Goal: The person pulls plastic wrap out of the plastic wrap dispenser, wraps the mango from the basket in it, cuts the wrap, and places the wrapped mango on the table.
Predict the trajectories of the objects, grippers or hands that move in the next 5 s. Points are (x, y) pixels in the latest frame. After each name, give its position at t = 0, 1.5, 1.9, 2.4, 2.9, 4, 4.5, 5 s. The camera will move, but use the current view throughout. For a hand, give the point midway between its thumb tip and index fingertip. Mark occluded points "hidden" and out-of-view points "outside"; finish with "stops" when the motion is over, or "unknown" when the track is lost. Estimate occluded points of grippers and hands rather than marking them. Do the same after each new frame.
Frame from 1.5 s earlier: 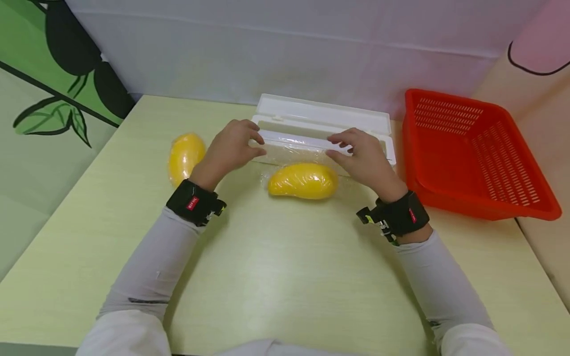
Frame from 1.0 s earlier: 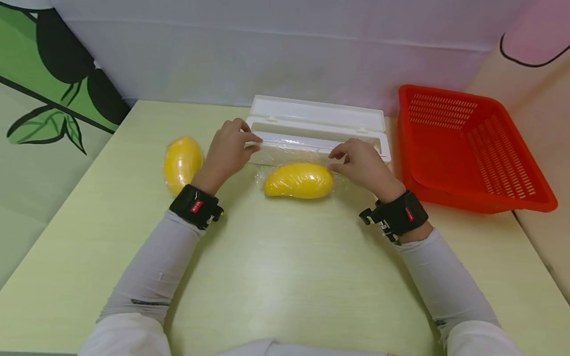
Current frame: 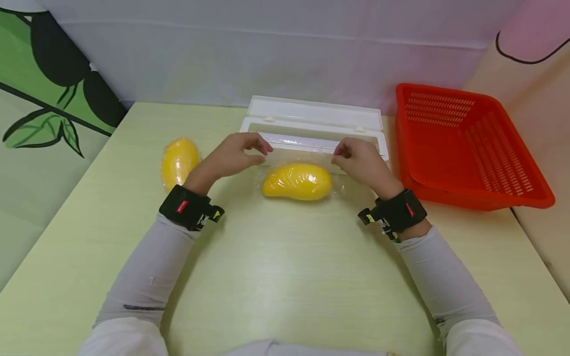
yellow mango in plastic wrap: (297, 183) (309, 169) (315, 171) (318, 167) (320, 159) stops
left hand: (259, 157) (290, 172) (295, 172) (301, 173) (302, 170) (304, 167) (305, 165) (303, 160)
right hand: (325, 159) (322, 138) (329, 138) (336, 130) (331, 121) (338, 119) (344, 112) (334, 120)

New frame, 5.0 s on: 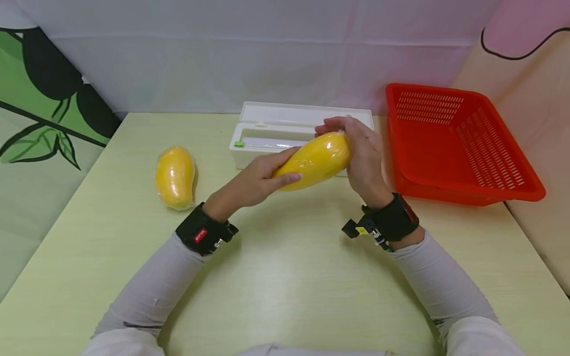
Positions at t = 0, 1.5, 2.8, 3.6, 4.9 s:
yellow mango in plastic wrap: (315, 161) (311, 150) (310, 154) (308, 160) (292, 167)
left hand: (297, 163) (286, 155) (290, 157) (284, 165) (268, 172)
right hand: (326, 123) (342, 116) (340, 120) (321, 129) (301, 143)

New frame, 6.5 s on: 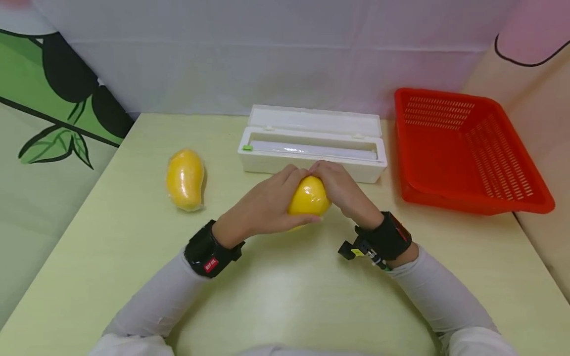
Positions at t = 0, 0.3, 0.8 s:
yellow mango in plastic wrap: (303, 199) (295, 198) (253, 197)
left hand: (306, 200) (296, 195) (252, 179)
right hand: (300, 174) (296, 172) (320, 165)

